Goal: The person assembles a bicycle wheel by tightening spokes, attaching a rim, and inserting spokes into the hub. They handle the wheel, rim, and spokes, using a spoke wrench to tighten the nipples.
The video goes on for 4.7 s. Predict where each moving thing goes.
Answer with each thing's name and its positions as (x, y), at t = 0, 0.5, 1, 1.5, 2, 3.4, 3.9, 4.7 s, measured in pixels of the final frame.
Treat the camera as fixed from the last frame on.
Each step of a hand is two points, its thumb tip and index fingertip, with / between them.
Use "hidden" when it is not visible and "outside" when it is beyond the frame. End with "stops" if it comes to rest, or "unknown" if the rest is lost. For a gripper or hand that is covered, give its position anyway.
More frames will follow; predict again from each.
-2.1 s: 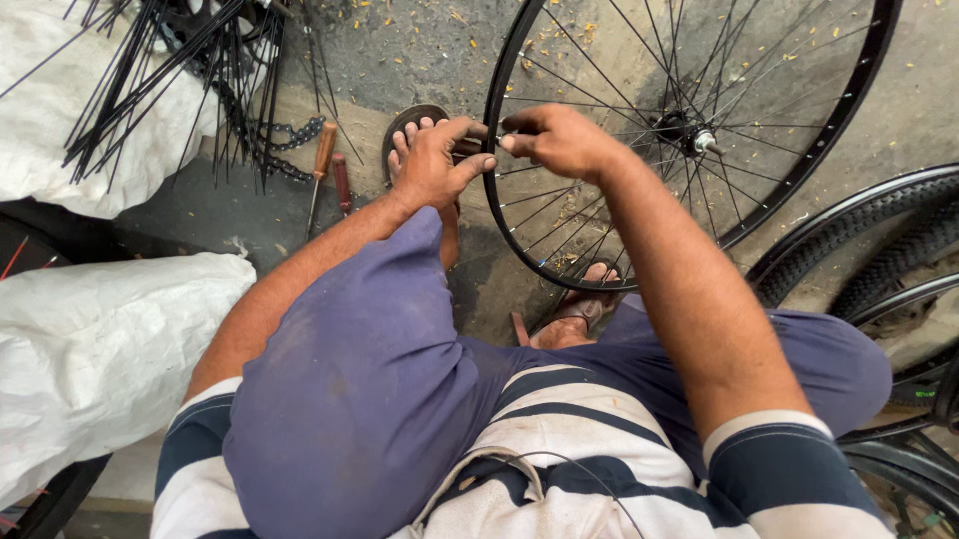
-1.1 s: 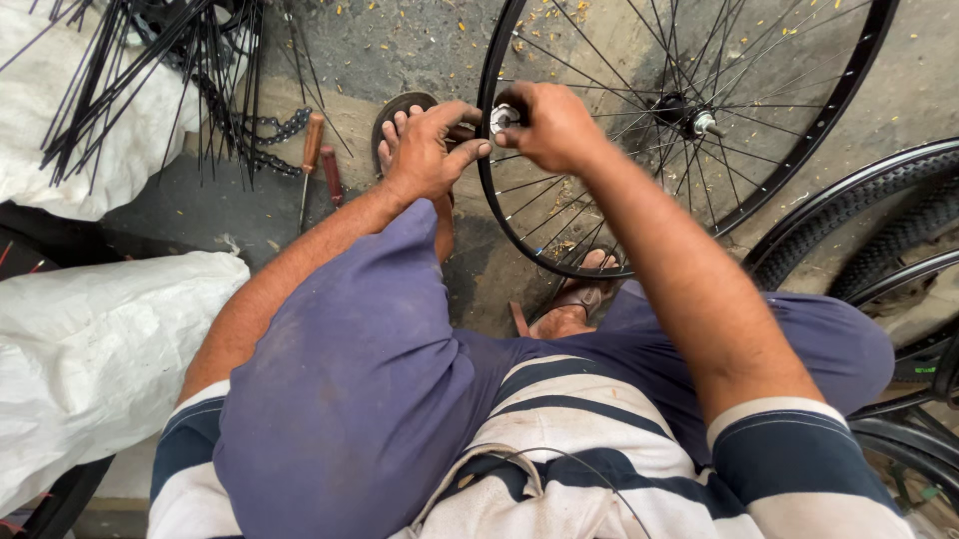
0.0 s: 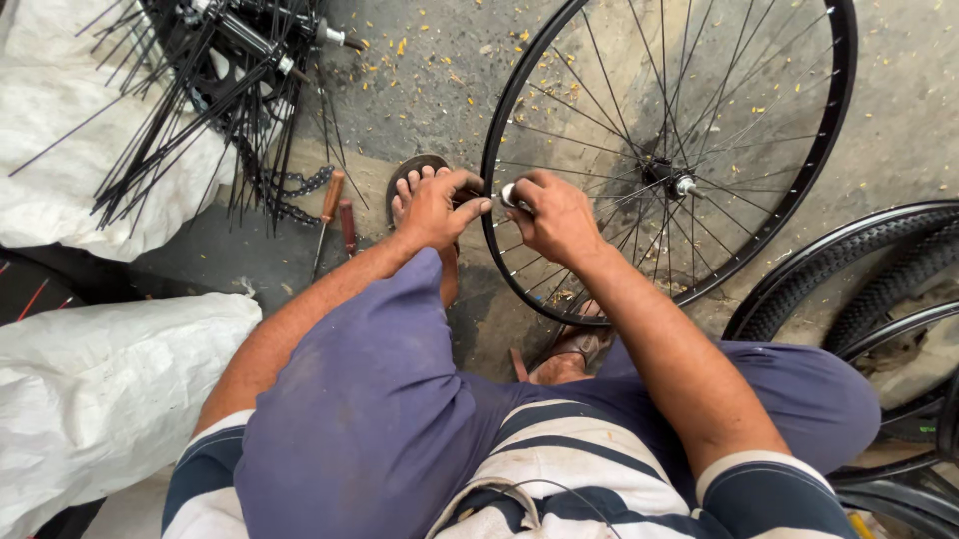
small round silver spoke wrench: (509, 195) (503, 191) (506, 190) (505, 187) (505, 182) (514, 144) (507, 195) (508, 183)
right hand: (510, 212)/(514, 196) (504, 206)/(521, 185) (507, 204)/(527, 182) (509, 201)/(519, 184) (502, 198)/(509, 172) (515, 133)/(520, 138) (506, 195)/(511, 187) (512, 190)/(522, 173)

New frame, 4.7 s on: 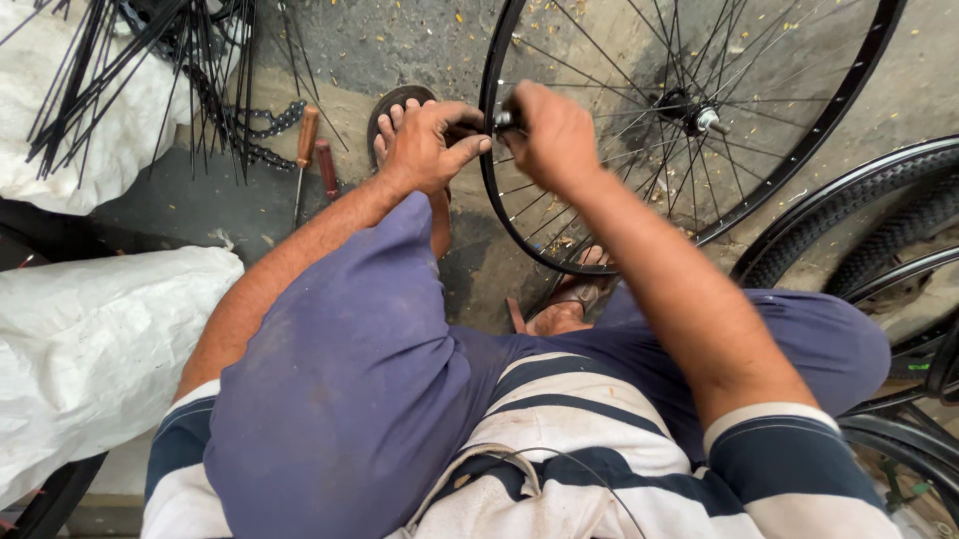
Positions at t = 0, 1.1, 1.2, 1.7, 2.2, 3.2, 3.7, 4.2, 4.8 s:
right hand: (508, 127)/(519, 107) (509, 113)/(511, 113) (512, 123)/(509, 113) (499, 151)/(511, 105) (500, 141)/(504, 118) (507, 135)/(519, 115) (508, 130)/(514, 107) (505, 136)/(514, 110) (501, 121)/(493, 110)

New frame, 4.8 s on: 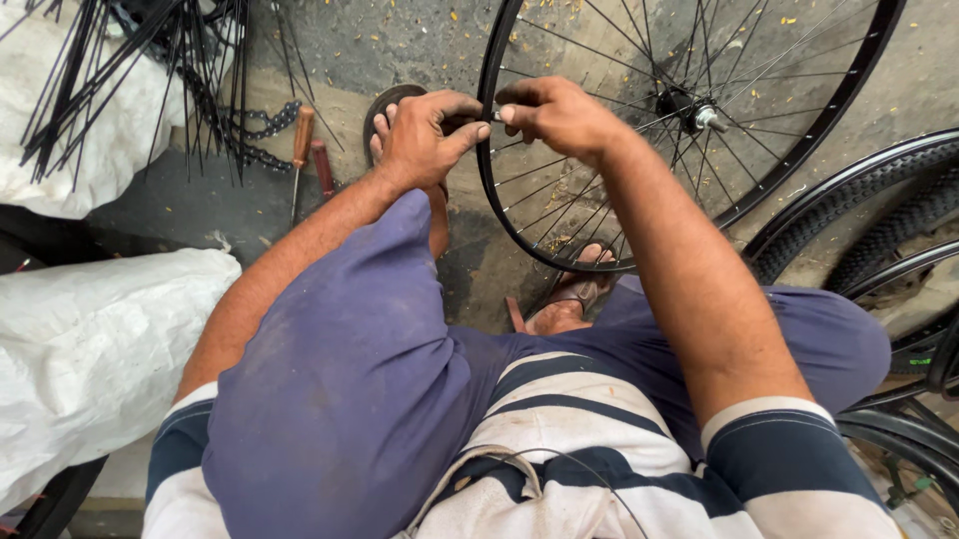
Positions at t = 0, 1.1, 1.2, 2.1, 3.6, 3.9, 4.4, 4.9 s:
small round silver spoke wrench: (501, 115) (500, 108) (503, 111) (509, 100) (505, 106) (503, 94) (532, 43) (501, 113)
left hand: (483, 130)/(479, 109) (487, 140)/(482, 109) (487, 142)/(483, 113) (485, 132)/(483, 101) (485, 131)/(487, 97) (484, 126)/(482, 94) (485, 161)/(478, 96) (482, 137)/(476, 111)
right hand: (498, 120)/(490, 108) (500, 105)/(506, 91) (508, 104)/(510, 105) (505, 125)/(530, 89) (510, 108)/(517, 87) (498, 119)/(519, 99) (523, 61)/(532, 49) (501, 109)/(504, 100)

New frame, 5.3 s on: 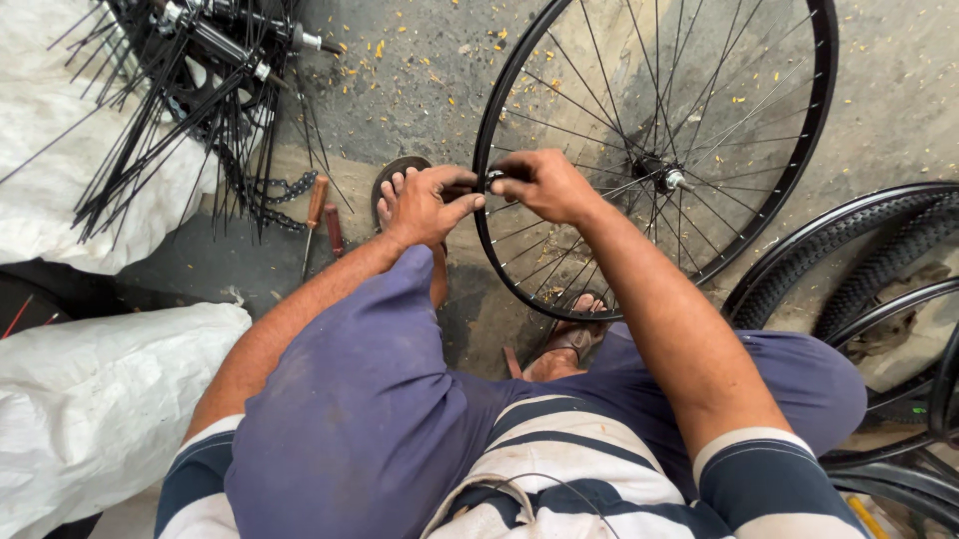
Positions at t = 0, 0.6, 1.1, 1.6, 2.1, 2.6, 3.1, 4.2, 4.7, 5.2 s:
small round silver spoke wrench: (494, 178) (496, 182) (494, 178) (494, 161) (525, 162) (500, 191) (499, 191) (497, 186) (509, 132) (522, 179)
left hand: (480, 201)/(477, 180) (479, 200)/(475, 176) (480, 195)/(478, 171) (480, 178)/(478, 148) (487, 187)/(476, 160) (482, 201)/(476, 189) (483, 197)/(478, 187) (481, 186)/(476, 174) (492, 209)/(479, 172) (476, 202)/(470, 174)
right hand: (498, 190)/(498, 175) (491, 187)/(505, 167) (496, 178)/(504, 170) (488, 175)/(502, 160) (514, 182)/(531, 165) (494, 195)/(500, 182) (498, 203)/(511, 186) (492, 205)/(496, 186) (511, 120)/(511, 119) (518, 193)/(522, 175)

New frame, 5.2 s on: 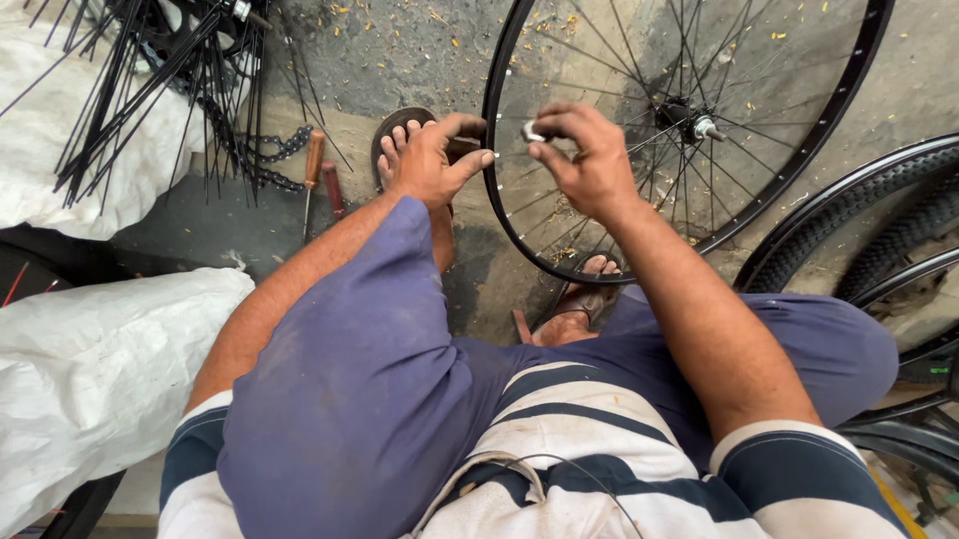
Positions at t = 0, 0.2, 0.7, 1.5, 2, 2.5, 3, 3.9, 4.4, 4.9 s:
small round silver spoke wrench: (533, 132) (509, 146) (509, 140) (505, 137) (504, 136) (526, 63) (513, 140) (500, 146) (516, 73) (515, 120)
left hand: (484, 158)/(476, 127) (489, 155)/(486, 134) (488, 151)/(483, 135) (488, 144)/(484, 124) (488, 141)/(486, 123) (501, 169)/(483, 133) (493, 162)/(487, 143) (490, 160)/(485, 140) (496, 147)/(484, 103) (489, 152)/(486, 123)
right hand: (530, 147)/(534, 127) (507, 160)/(513, 142) (518, 128)/(518, 137) (514, 139)/(512, 126) (498, 146)/(493, 126) (524, 47)/(531, 44) (509, 156)/(519, 137) (504, 152)/(499, 129) (518, 73)/(525, 65) (514, 138)/(520, 119)

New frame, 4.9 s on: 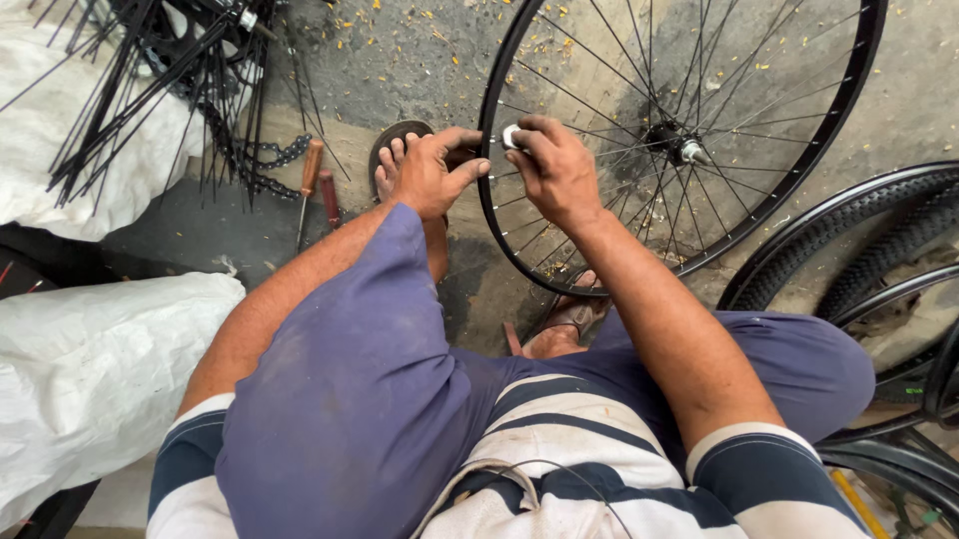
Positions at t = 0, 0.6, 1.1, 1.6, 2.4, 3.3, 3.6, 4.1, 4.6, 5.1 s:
small round silver spoke wrench: (511, 136) (503, 138) (496, 143) (511, 94) (499, 169) (500, 177) (499, 169) (503, 171) (506, 124) (610, 115)
left hand: (484, 167)/(482, 138) (486, 165)/(484, 138) (483, 162)/(480, 134) (490, 156)/(479, 116) (490, 162)/(482, 143) (488, 159)/(483, 141) (490, 155)/(485, 138) (490, 155)/(483, 137) (487, 149)/(473, 106) (494, 169)/(492, 125)
right hand: (510, 154)/(516, 136) (503, 157)/(508, 137) (498, 149)/(494, 115) (510, 88)/(515, 79) (502, 166)/(504, 163) (494, 187)/(501, 163) (503, 168)/(511, 155) (497, 183)/(497, 163) (504, 135)/(513, 119) (599, 133)/(617, 113)

